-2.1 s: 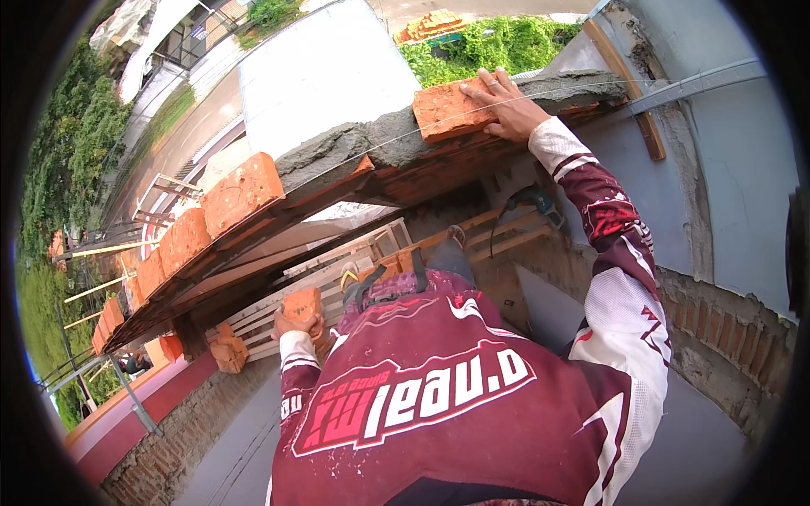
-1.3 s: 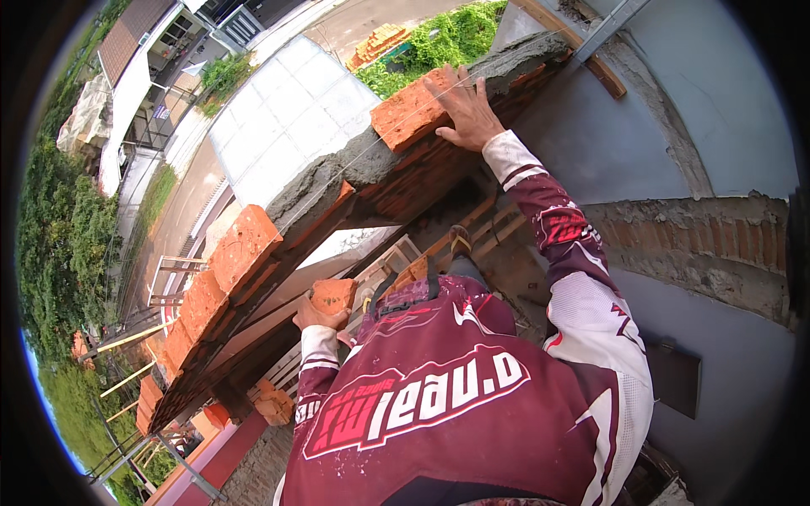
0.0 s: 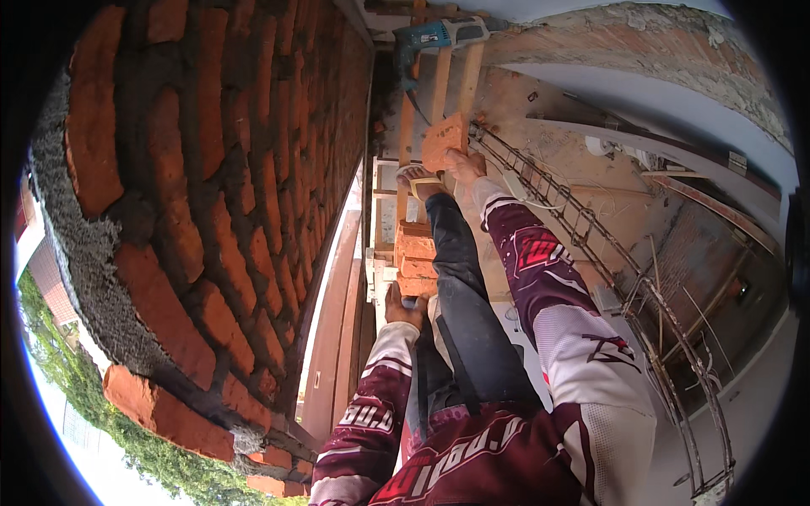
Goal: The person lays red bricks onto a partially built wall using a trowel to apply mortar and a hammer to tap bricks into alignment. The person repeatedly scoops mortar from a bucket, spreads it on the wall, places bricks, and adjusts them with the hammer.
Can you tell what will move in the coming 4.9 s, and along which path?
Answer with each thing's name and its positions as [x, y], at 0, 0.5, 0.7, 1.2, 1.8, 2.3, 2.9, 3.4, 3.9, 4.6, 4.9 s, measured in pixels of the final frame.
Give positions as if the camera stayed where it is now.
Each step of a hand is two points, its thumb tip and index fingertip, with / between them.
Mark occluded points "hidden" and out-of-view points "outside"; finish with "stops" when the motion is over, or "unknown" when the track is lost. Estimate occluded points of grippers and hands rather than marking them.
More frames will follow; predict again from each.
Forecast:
broken half red brick: [444, 140] [457, 98] [457, 97] stops
red brick with pale scar: hidden [418, 229] [418, 229] [424, 236] [422, 235] [405, 291] [282, 184] [116, 86] [140, 98] [145, 90] [155, 81]
left hand: [426, 298]/[391, 282] [436, 379]/[408, 376] [435, 378]/[405, 371] [422, 378]/[393, 369] [417, 370]/[386, 362] [404, 322]/[385, 302] [273, 364]/[283, 308] [370, 376]/[364, 370] [371, 378]/[369, 374] [362, 380]/[359, 375] [357, 386]/[353, 381]
right hand: [446, 151]/[450, 157] [463, 104]/[463, 100] [437, 150]/[441, 141] [406, 258]/[411, 226] [417, 250]/[415, 243] [412, 296]/[410, 268] [337, 407]/[301, 275] [56, 219]/[75, 160] [81, 241]/[101, 193] [78, 248]/[99, 188] [95, 227]/[120, 141]

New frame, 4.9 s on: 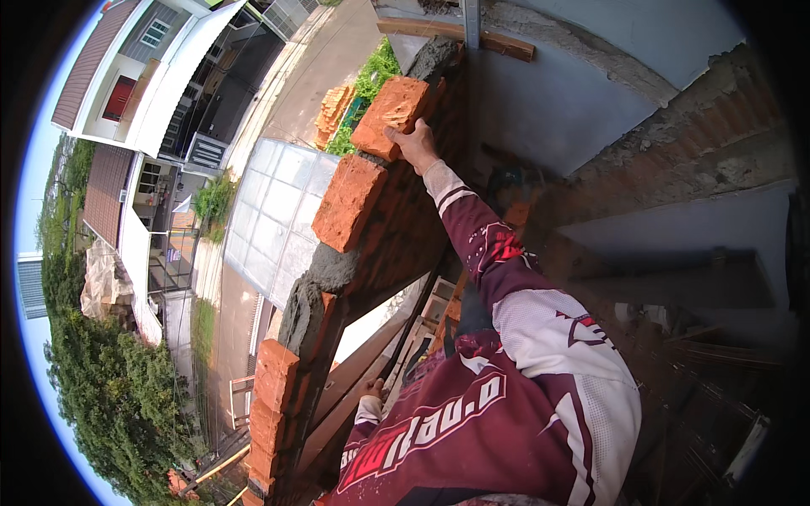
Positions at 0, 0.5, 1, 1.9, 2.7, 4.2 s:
short red brick: hidden hidden hidden [458, 312] [452, 294] [432, 49]
left hand: [379, 376]/[375, 375] [374, 372]/[370, 371] [380, 373]/[376, 373] [373, 437]/[369, 440] [408, 396]/[400, 392] [436, 303]/[428, 302]
right hand: [387, 130]/[408, 121] [383, 136]/[393, 141] [402, 138]/[412, 138] [462, 307]/[466, 304] [455, 307]/[468, 293] [446, 58]/[445, 59]

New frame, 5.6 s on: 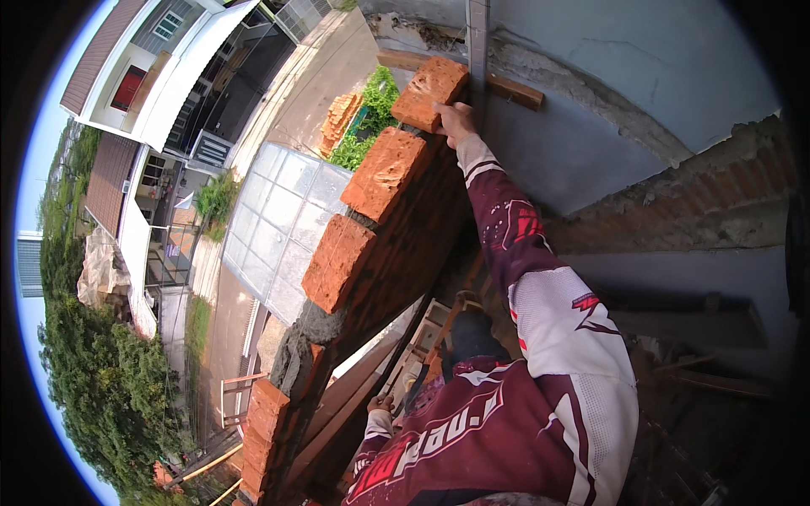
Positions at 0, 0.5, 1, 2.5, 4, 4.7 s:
left hand: [391, 394]/[387, 396] [389, 396]/[385, 396] [387, 395]/[382, 396] [407, 410]/[402, 410] [443, 412]/[444, 413] [484, 429]/[494, 424]
right hand: [431, 105]/[436, 108] [432, 101]/[446, 100] [404, 90]/[416, 65] [399, 83]/[420, 56] [437, 307]/[438, 293] [468, 311]/[466, 292]

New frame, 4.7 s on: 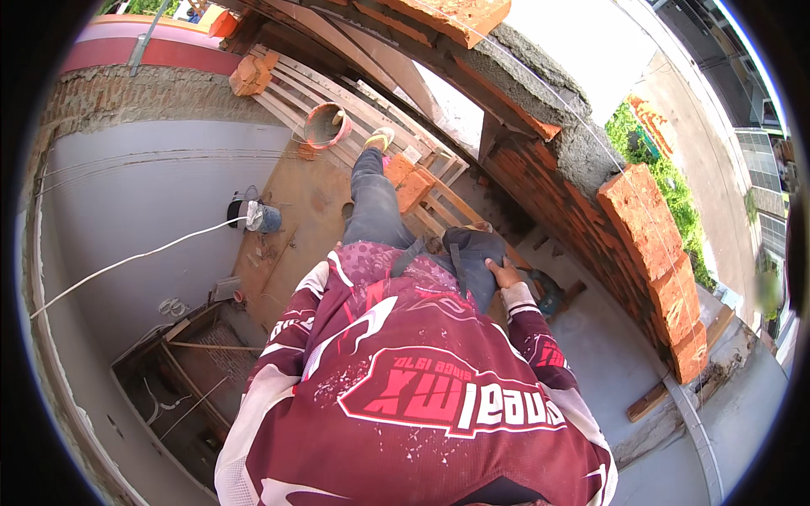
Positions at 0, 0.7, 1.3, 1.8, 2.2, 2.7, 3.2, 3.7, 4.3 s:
wooden-handled trowel: [337, 119] [337, 119] [337, 119] [336, 118] [360, 114] [487, 232] [576, 223] [547, 178] [503, 165]
left hand: [340, 249]/[341, 254] [346, 183]/[329, 187] [342, 170]/[329, 163] [345, 170]/[332, 168] [358, 162]/[350, 160] [335, 140]/[334, 141] [330, 94]/[330, 96] [325, 111]/[323, 111] [334, 112]/[333, 113]
right hand: [487, 260]/[503, 255] [436, 192]/[450, 186] [347, 125]/[345, 119] [345, 123]/[350, 118] [373, 132]/[381, 119] [468, 229]/[465, 235] [557, 188]/[558, 203] [516, 147]/[525, 163] [488, 149]/[490, 157]

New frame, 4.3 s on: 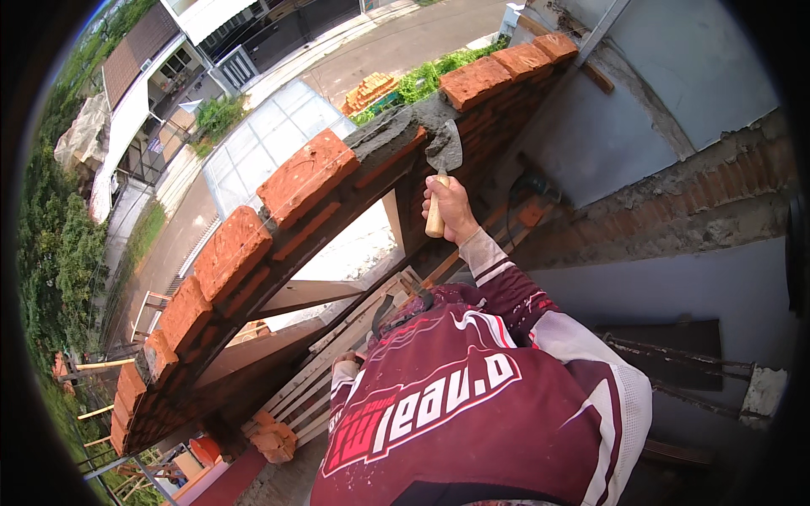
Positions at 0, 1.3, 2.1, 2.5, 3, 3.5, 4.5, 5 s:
wooden-handled trowel: [442, 168] [439, 125] [456, 179] [449, 157] [566, 93] [558, 109] [503, 11] [504, 14]
left hand: [349, 351]/[348, 354] [361, 353]/[361, 357] [357, 349]/[356, 353] [347, 347]/[345, 351] [370, 331]/[363, 328] [471, 114]/[444, 83] [479, 108]/[444, 85] [480, 105]/[445, 85]
right hand: [428, 179]/[433, 181] [443, 154]/[455, 145] [448, 194]/[448, 197] [442, 171]/[444, 177] [544, 82]/[552, 89] [538, 94]/[548, 101] [490, 38]/[498, 30] [488, 44]/[498, 35]

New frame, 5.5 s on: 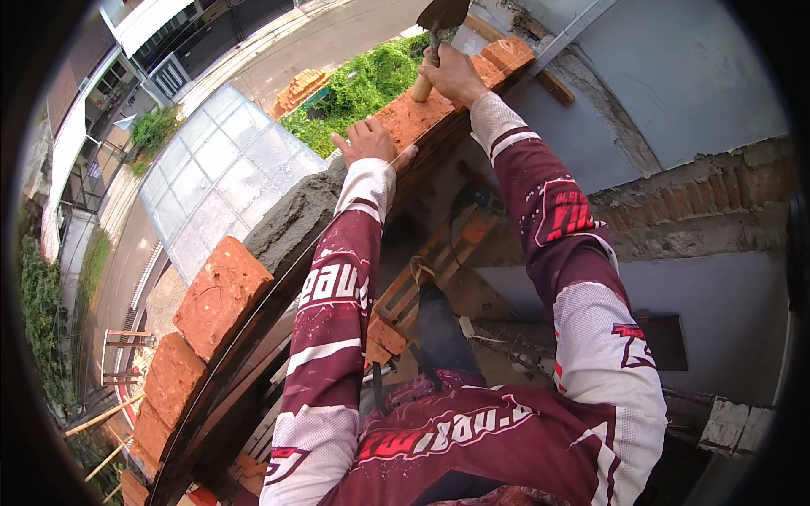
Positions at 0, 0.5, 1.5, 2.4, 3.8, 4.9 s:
wooden-handled trowel: [437, 35] [470, 179] [341, 297] [383, 310] [396, 314] [396, 314]
left hand: [414, 149]/[369, 120] [404, 198]/[389, 163] [313, 376]/[307, 371] [383, 352]/[377, 352] [350, 435]/[316, 434] [337, 434]/[303, 428]
right hand: [422, 59]/[437, 49] [463, 175]/[468, 175] [334, 310]/[343, 308] [376, 331]/[374, 333] [402, 348]/[407, 349] [396, 322]/[397, 325]

